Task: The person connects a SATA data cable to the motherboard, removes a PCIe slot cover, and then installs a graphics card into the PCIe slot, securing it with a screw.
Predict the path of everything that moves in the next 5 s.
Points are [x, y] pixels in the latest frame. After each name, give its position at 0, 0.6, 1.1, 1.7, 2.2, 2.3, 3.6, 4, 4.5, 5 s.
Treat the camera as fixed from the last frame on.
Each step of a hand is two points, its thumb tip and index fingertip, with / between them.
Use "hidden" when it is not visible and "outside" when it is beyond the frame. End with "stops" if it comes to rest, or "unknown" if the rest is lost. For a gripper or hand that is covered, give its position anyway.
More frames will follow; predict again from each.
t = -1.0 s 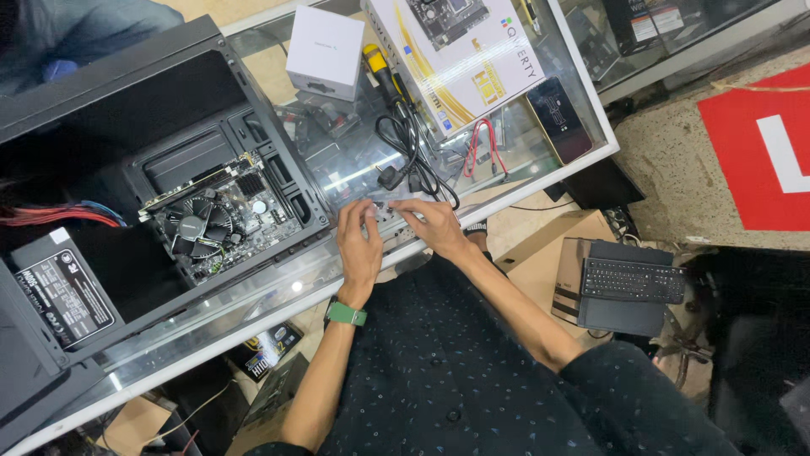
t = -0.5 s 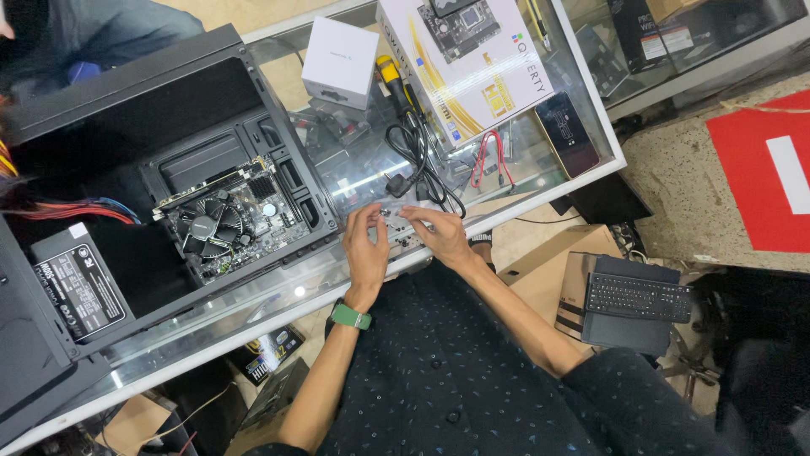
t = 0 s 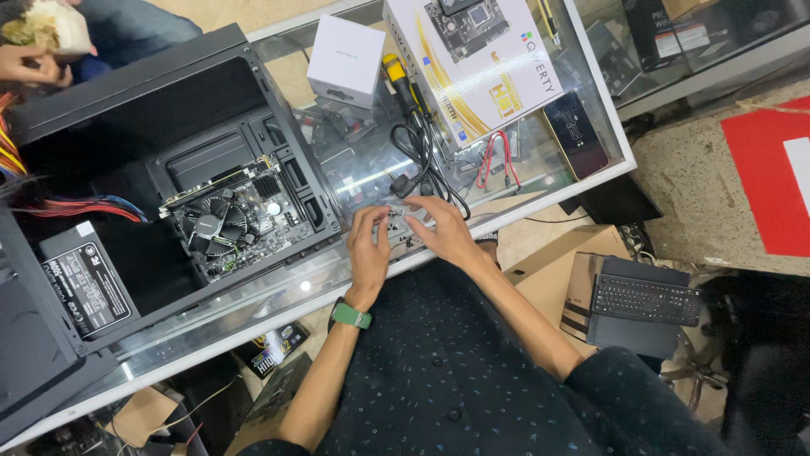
small clear plastic bag: [396, 213] [391, 205] [398, 210] [401, 212] [414, 223] [412, 225] [522, 81] outside hidden hidden
left hand: [386, 218]/[388, 208] [387, 214]/[381, 203] [388, 215]/[389, 207] [396, 221]/[390, 206] [413, 222]/[412, 218] [412, 224]/[410, 215] [423, 226]/[426, 217] [388, 271]/[390, 264] [407, 268]/[399, 243] [392, 271]/[391, 249]
right hand: [405, 217]/[400, 200] [402, 212]/[397, 198] [407, 208]/[408, 190] [404, 217]/[401, 188] [418, 224]/[415, 218] [417, 226]/[411, 220] [519, 82]/[532, 80] outside [518, 133]/[510, 130] [468, 233]/[471, 231]

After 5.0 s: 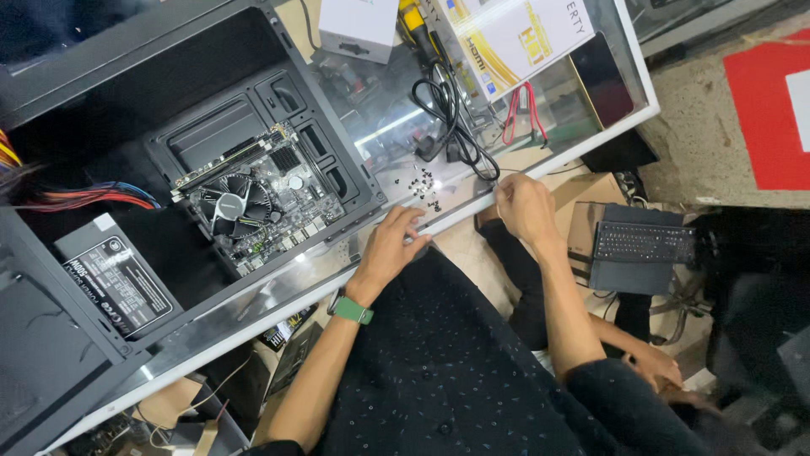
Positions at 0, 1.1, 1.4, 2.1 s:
long screwdriver with yellow and black handle: [445, 84] [593, 37] [603, 172] [575, 200]
left hand: [431, 239]/[426, 216] [432, 232]/[429, 228] [430, 237]/[429, 237] [421, 256]/[419, 243]
right hand: [499, 192]/[501, 190] outside [757, 125]/[756, 136] [674, 189]/[668, 198]

